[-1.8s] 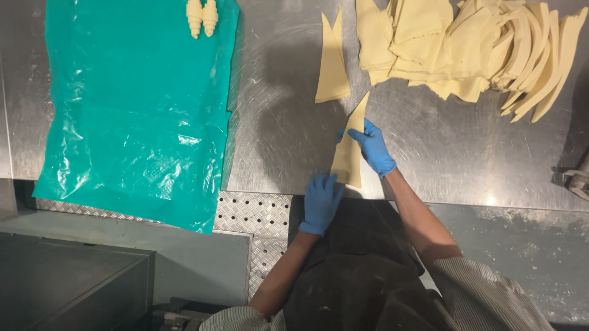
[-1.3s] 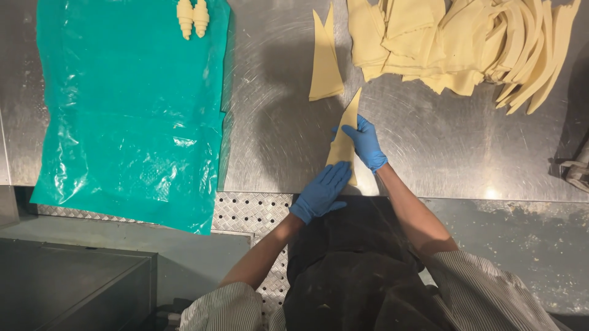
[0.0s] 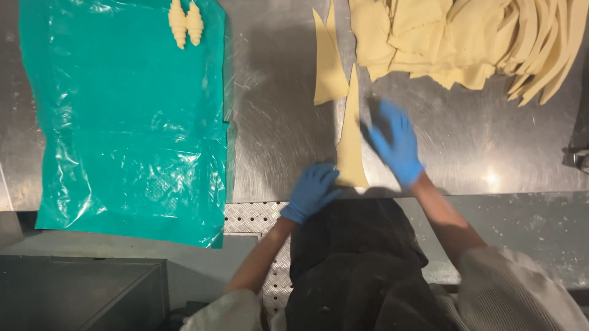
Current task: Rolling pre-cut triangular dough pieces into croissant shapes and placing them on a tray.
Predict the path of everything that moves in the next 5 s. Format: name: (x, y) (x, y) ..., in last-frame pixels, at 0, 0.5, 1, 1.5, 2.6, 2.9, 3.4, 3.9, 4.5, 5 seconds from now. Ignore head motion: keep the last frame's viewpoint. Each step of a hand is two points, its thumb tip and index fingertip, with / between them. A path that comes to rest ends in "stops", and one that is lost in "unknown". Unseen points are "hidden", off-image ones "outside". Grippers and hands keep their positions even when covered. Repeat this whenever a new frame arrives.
triangular croissant dough piece: (351, 147) (351, 149) (354, 144) (351, 143) (352, 137) (352, 133) (352, 137) (353, 135) (360, 124) (353, 145)
left hand: (341, 193)/(337, 170) (329, 187)/(338, 179) (344, 180)/(342, 169) (339, 206)/(345, 185) (353, 205)/(348, 171) (353, 193)/(347, 159) (344, 166)/(345, 151) (348, 157)/(347, 142) (361, 136)/(363, 107) (339, 143)/(348, 131)
right hand: (367, 133)/(376, 110) (370, 191)/(365, 183) (367, 183)/(368, 177) (356, 206)/(354, 189) (348, 196)/(352, 173) (352, 182)/(354, 160) (358, 166)/(355, 153) (360, 160)/(359, 143) (357, 143)/(366, 111) (362, 147)/(348, 106)

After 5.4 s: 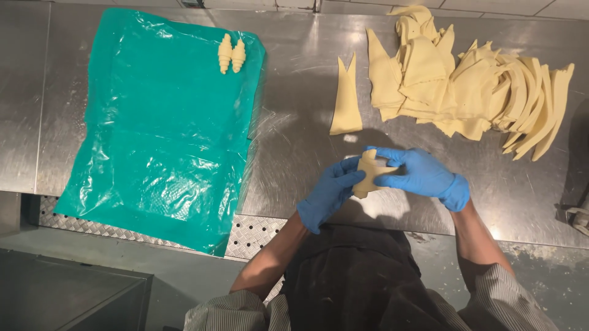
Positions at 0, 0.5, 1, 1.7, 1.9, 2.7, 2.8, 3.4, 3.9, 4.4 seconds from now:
triangular croissant dough piece: (369, 173) (370, 170) (368, 169) (363, 161) (367, 162) (363, 160) (363, 159) (333, 142) (207, 55) (218, 47)
left hand: (360, 174)/(368, 164) (365, 173)/(372, 163) (364, 174)/(369, 165) (359, 166)/(365, 154) (359, 164)/(367, 154) (360, 163)/(367, 150) (359, 162)/(365, 149) (321, 144)/(335, 131) (215, 61)/(214, 54) (221, 47)/(218, 42)
right hand: (379, 182)/(371, 147) (379, 184)/(374, 141) (376, 183)/(372, 141) (382, 169)/(377, 133) (381, 167)/(375, 132) (380, 162)/(377, 126) (384, 159)/(381, 124) (346, 140)/(348, 103) (330, 124)/(336, 103) (357, 127)/(366, 113)

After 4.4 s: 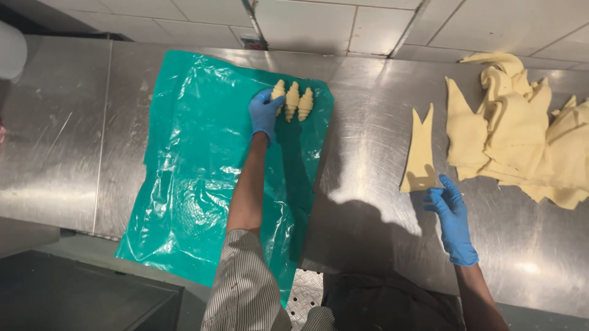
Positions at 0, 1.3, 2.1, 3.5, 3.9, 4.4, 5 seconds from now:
triangular croissant dough piece: (517, 127) (522, 119) (518, 112) (512, 109) (502, 119) (509, 110) outside
left hand: (283, 97)/(279, 91) (423, 249)/(419, 229) (450, 246)/(448, 241) (522, 128)/(508, 128) (495, 133)/(494, 131) (520, 126)/(510, 129) (492, 165)/(486, 170)
right hand: (433, 196)/(441, 178) (487, 168)/(493, 137) (516, 149)/(515, 133) (527, 121)/(516, 123) (530, 112)/(523, 119) (549, 92)/(543, 103) outside

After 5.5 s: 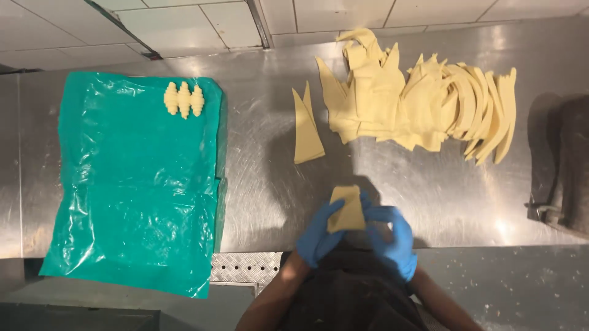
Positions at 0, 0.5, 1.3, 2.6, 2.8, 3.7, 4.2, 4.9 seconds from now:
triangular croissant dough piece: (347, 208) (333, 217) (321, 205) (318, 180) (318, 182) (317, 192) stops
left hand: (338, 203)/(358, 198) (326, 230)/(336, 225) (345, 259)/(332, 223) (345, 256)/(332, 221) (349, 253)/(332, 220) (329, 253)/(306, 221) (331, 269)/(320, 237) (331, 268)/(317, 230)
right hand: (365, 222)/(367, 209) (339, 199)/(332, 198) (321, 190)/(318, 187) (307, 102)/(303, 107) (307, 97)/(303, 101) (332, 240)/(334, 216) (323, 258)/(325, 235) (322, 253)/(325, 228)

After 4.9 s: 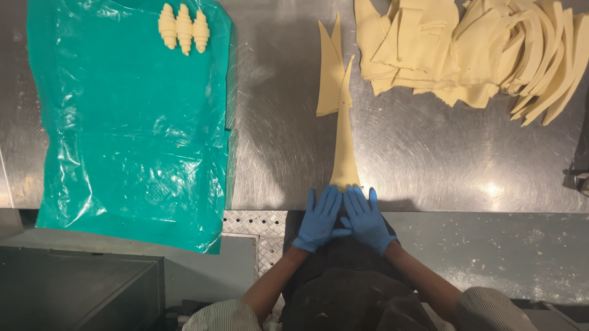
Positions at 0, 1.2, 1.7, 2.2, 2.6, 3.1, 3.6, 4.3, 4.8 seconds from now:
triangular croissant dough piece: (344, 152) (344, 147) (343, 150) (345, 150) (346, 133) (345, 148) (363, 175) (370, 163) (364, 156)
left hand: (351, 231)/(338, 191) (342, 199)/(340, 175) (339, 183)/(338, 169) (340, 175)/(341, 159) (349, 166)/(355, 149) (337, 145)/(341, 135) (352, 180)/(358, 160) (358, 171)/(367, 157) (361, 164)/(370, 149)
right hand: (342, 216)/(348, 191) (347, 190)/(346, 179) (349, 186)/(349, 174) (350, 179)/(352, 162) (354, 169)/(355, 156) (351, 158)/(349, 120) (376, 179)/(364, 139) (385, 170)/(376, 131) (377, 161)/(369, 123)

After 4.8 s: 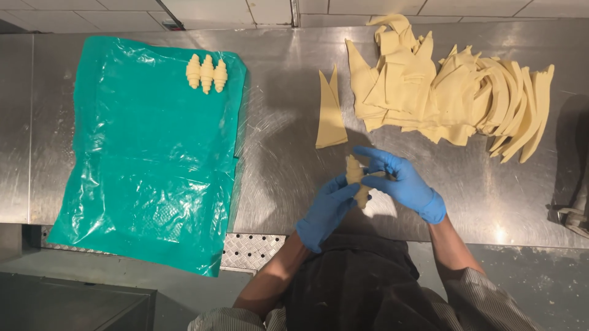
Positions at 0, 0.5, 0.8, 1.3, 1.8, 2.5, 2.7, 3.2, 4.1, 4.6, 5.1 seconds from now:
triangular croissant dough piece: (356, 177) (361, 180) (362, 180) (361, 175) (358, 175) (358, 175) (359, 171) (356, 166) (350, 164) (179, 81) (187, 70)
left hand: (353, 184)/(362, 173) (353, 183)/(362, 172) (354, 182)/(365, 171) (354, 181)/(364, 168) (352, 178)/(361, 167) (348, 175)/(361, 166) (346, 172)/(360, 162) (342, 167)/(359, 159) (334, 166)/(354, 161) (182, 81)/(179, 78) (188, 69)/(178, 63)
right hand: (367, 182)/(360, 149) (373, 179)/(365, 149) (376, 177)/(368, 147) (375, 178)/(368, 146) (378, 170)/(375, 142) (372, 171)/(371, 143) (377, 167)/(376, 143) (376, 164)/(376, 145) (368, 173)/(359, 151) (362, 163)/(371, 140) (370, 164)/(381, 141)

